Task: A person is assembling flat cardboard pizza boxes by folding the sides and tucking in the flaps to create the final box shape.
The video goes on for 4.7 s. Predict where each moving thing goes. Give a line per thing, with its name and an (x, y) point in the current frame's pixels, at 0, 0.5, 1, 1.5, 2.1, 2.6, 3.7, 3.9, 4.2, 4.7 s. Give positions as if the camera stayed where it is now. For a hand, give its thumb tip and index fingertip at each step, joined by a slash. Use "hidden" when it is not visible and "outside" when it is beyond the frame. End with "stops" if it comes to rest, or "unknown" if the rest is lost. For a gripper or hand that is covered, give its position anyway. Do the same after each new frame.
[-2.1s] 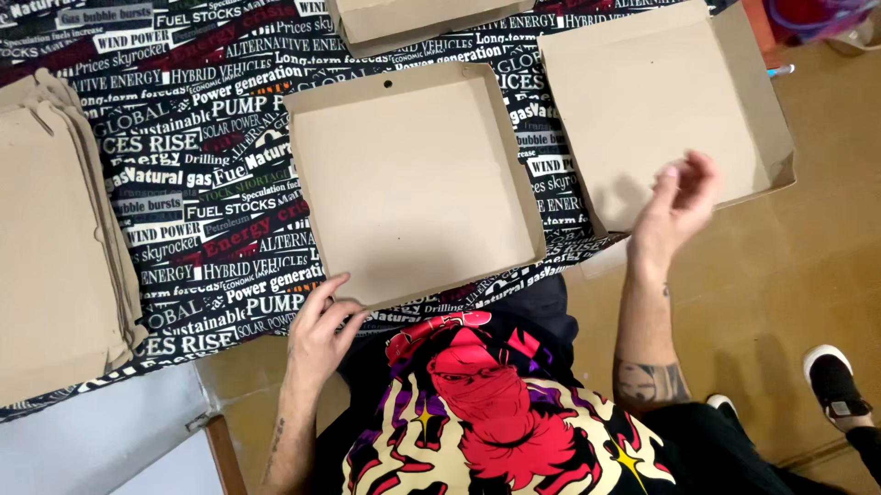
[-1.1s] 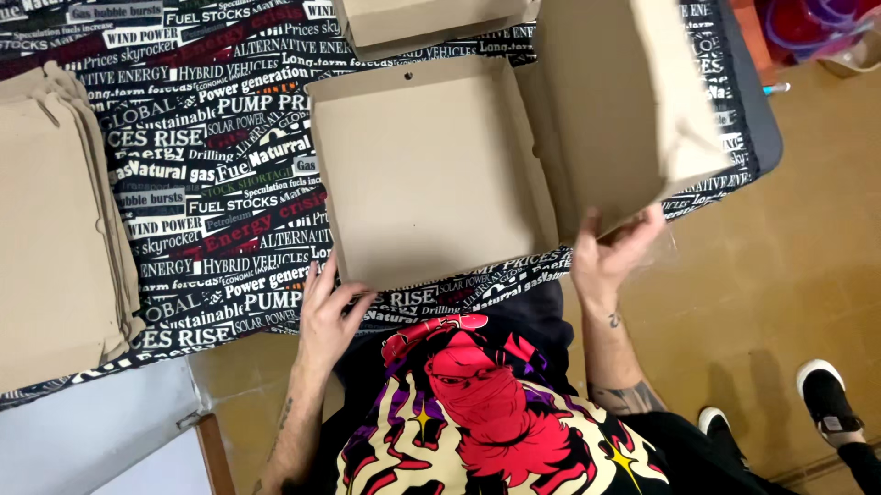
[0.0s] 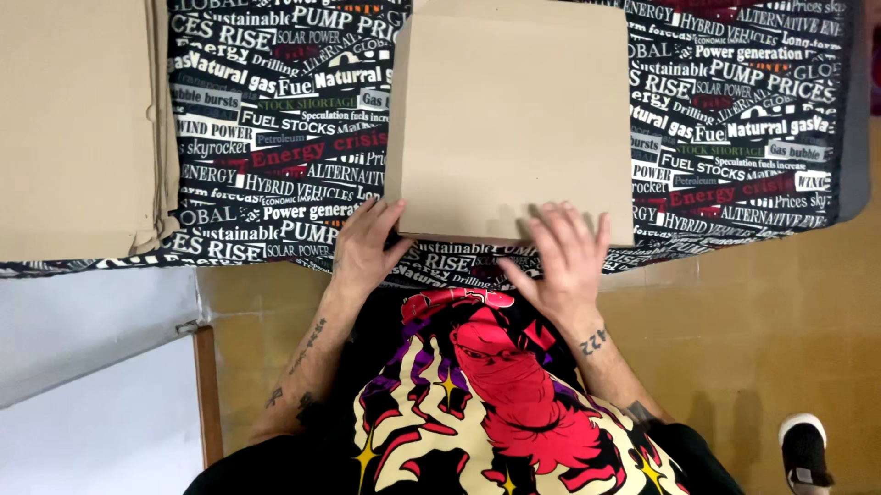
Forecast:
plain brown cardboard box half: (512, 127) (508, 134) (502, 133) (493, 141) (509, 145) (482, 160) (473, 158) (470, 155) (458, 168) (498, 172)
left hand: (413, 235)/(402, 201) (411, 232)/(394, 200) (410, 236)/(387, 207) (380, 250)/(369, 226) (410, 222)/(384, 180) (344, 101)/(323, 55) (362, 52)/(361, 40) (343, 44)/(348, 42) (330, 42)/(324, 39) (416, 54)/(403, 26)
right hand: (497, 256)/(527, 218) (616, 218)/(622, 200) (606, 229)/(625, 201) (584, 244)/(613, 205) (601, 238)/(618, 203) (593, 259)/(611, 217) (576, 253)/(590, 215) (574, 251)/(588, 213) (563, 256)/(584, 212) (619, 239)/(632, 205)

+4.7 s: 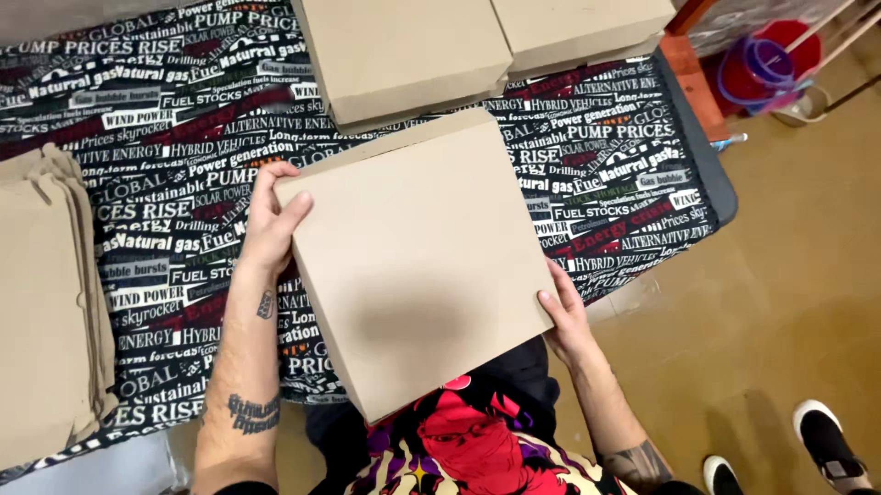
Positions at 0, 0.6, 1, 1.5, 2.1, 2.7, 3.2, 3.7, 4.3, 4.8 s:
plain brown cardboard box half: (417, 264) (533, 171) (585, 96) (608, 61) (610, 54) (608, 49) (600, 10) outside outside outside
left hand: (311, 194)/(297, 173) (380, 123)/(384, 119) (461, 111)/(402, 79) (465, 15)/outside outside outside outside (534, 11)/outside outside outside
right hand: (545, 291)/(548, 258) (585, 250)/(614, 238) (631, 159)/(651, 148) (661, 119)/(650, 114) (659, 118)/(671, 115) (665, 102)/(681, 107) (632, 80)/(656, 85) (573, 38)/(633, 33) (537, 48)/(580, 18) (531, 34)/(569, 5)

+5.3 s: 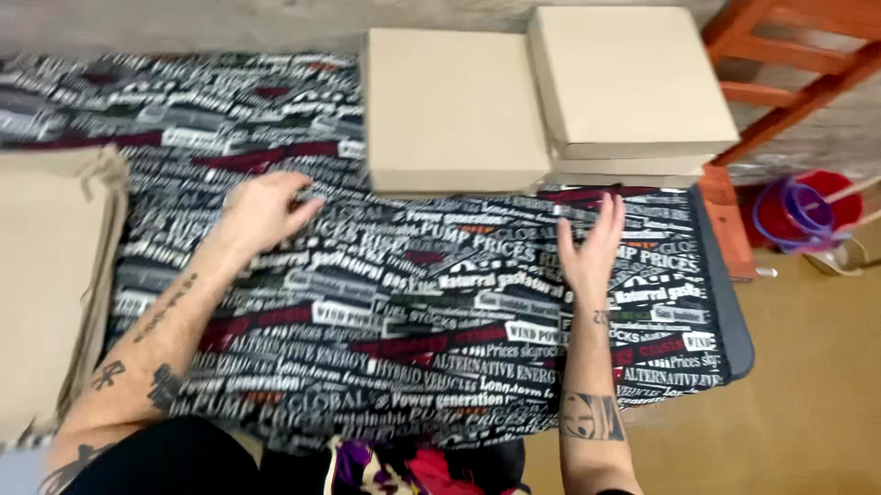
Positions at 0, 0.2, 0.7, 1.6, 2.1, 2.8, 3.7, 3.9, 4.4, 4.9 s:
brown cardboard box half with finger hole: (48, 289) (48, 289) outside outside (270, 325) (413, 338) (450, 333) (454, 328) (465, 391) (470, 331)
plain brown cardboard box half: hidden hidden hidden (189, 300) (14, 325) (47, 296) (56, 266) stops
left hand: (314, 202)/(310, 184) (109, 284)/(78, 263) (93, 329)/(84, 319) (141, 351)/(145, 339) (289, 443)/(298, 427) (150, 333)/(137, 317) (356, 436)/(363, 411) (354, 419)/(365, 413) (357, 338)/(363, 310) (385, 429)/(392, 414)
right hand: (561, 221)/(607, 192) (531, 282)/(566, 251) (500, 330)/(519, 301) (505, 336)/(516, 312) (461, 345)/(426, 305) (519, 378)/(513, 363) (561, 427)/(554, 396) (573, 435)/(603, 411) outside (421, 419)/(415, 409)

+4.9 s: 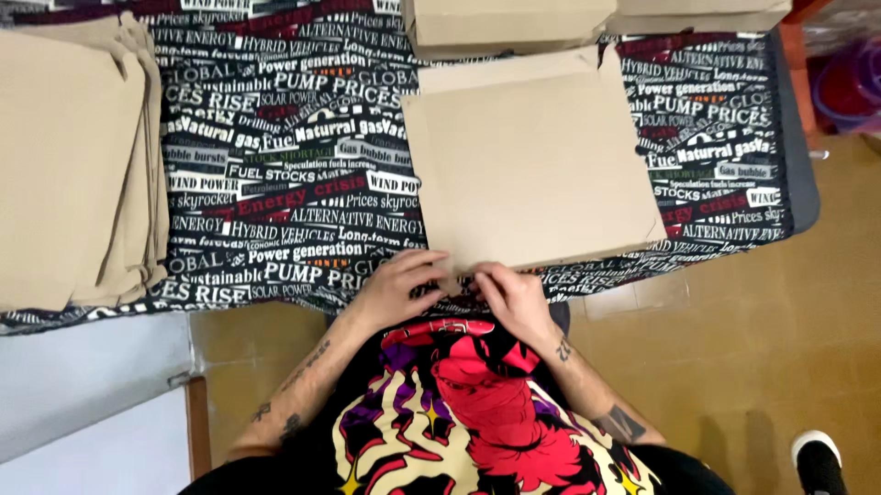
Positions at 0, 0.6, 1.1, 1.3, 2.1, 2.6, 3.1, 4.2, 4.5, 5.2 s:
brown cardboard box half with finger hole: (530, 165) (532, 154) (535, 165) (523, 166) (462, 197) (459, 196) (454, 200) (455, 190) (451, 187) (476, 185)
left hand: (443, 292)/(448, 277) (458, 263)/(451, 262) (456, 283)/(449, 256) (426, 267)/(425, 261) (347, 274)/(342, 270) (348, 273)/(342, 266) (349, 277)/(337, 264) (348, 276)/(339, 269) (348, 274)/(339, 267) (380, 286)/(373, 273)
right hand: (476, 278)/(469, 271) (498, 271)/(496, 264) (474, 281)/(474, 272) (471, 300)/(466, 264) (575, 126)/(578, 119) (569, 120)/(559, 113) (558, 115)/(552, 141) (576, 121)/(566, 113) (565, 114)/(548, 109) (591, 144)/(605, 118)

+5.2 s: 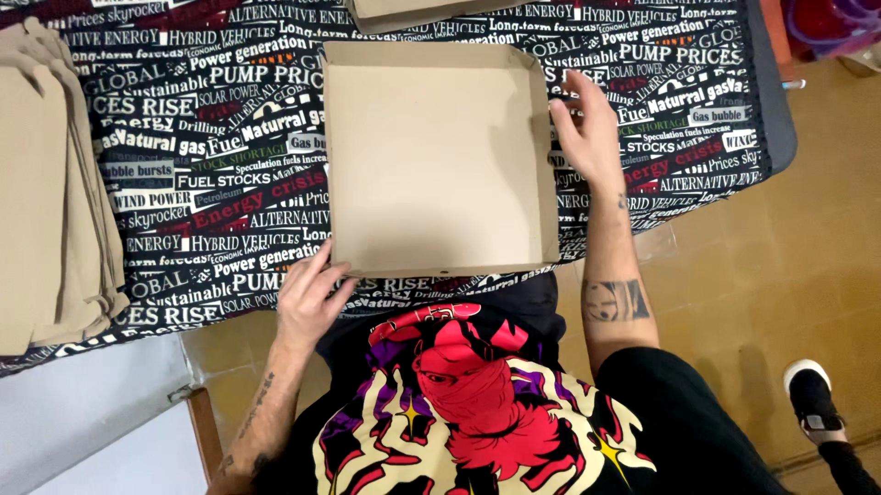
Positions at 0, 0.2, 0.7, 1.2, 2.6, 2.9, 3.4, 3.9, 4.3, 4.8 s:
brown cardboard box half with finger hole: (440, 159) (471, 153) (611, 116) (643, 103) (638, 112) stops
plain brown cardboard box half: (27, 206) (27, 206) (27, 206) outside (329, 191) (290, 185) (283, 192) (294, 192) (276, 210) (325, 211)
left hand: (356, 277)/(346, 266) (401, 272)/(396, 268) (316, 231)/(301, 226) (38, 270)/(46, 285) (362, 323)/(352, 300) (325, 298)/(320, 301) (325, 306)/(319, 299) (331, 295)/(331, 294) (312, 293)/(305, 290) (274, 328)/(266, 323)
right hand: (555, 100)/(568, 70) (577, 194)/(591, 174) (721, 207)/(718, 214) (771, 171)/(764, 191) (403, 282)/(407, 275) (371, 274)/(376, 271) (373, 269)/(377, 268) (370, 278)/(372, 274) (377, 313)/(355, 288) (457, 93)/(454, 68)

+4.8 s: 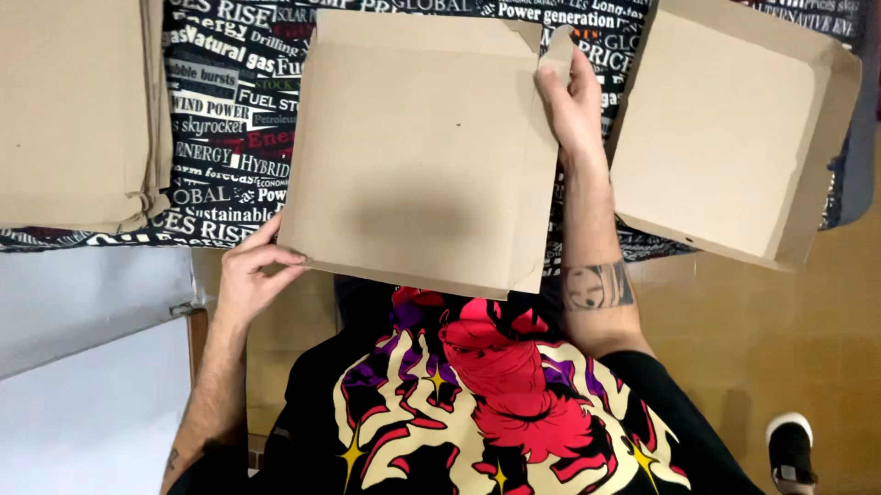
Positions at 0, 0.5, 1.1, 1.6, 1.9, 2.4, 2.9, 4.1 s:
brown cardboard box half with finger hole: (730, 131) (730, 131) (730, 131) (730, 131) (728, 136) (828, 155) (588, 123) (545, 134)
plain brown cardboard box half: (424, 154) (420, 156) (422, 157) (478, 147) (479, 144) (513, 145) (451, 129) hidden
left hand: (306, 265)/(300, 258) (303, 266)/(300, 262) (323, 267)/(319, 261) (385, 251)/(379, 249) (384, 247)/(377, 248) (407, 244)/(401, 245) (439, 239)/(431, 236) (457, 265)/(457, 195)
right hand: (546, 67)/(548, 40) (544, 61)/(531, 51) (567, 67)/(582, 36) (711, 262)/(687, 263) (717, 237)/(717, 240) (783, 264)/(807, 271) (572, 251)/(593, 224) (617, 233)/(668, 204)

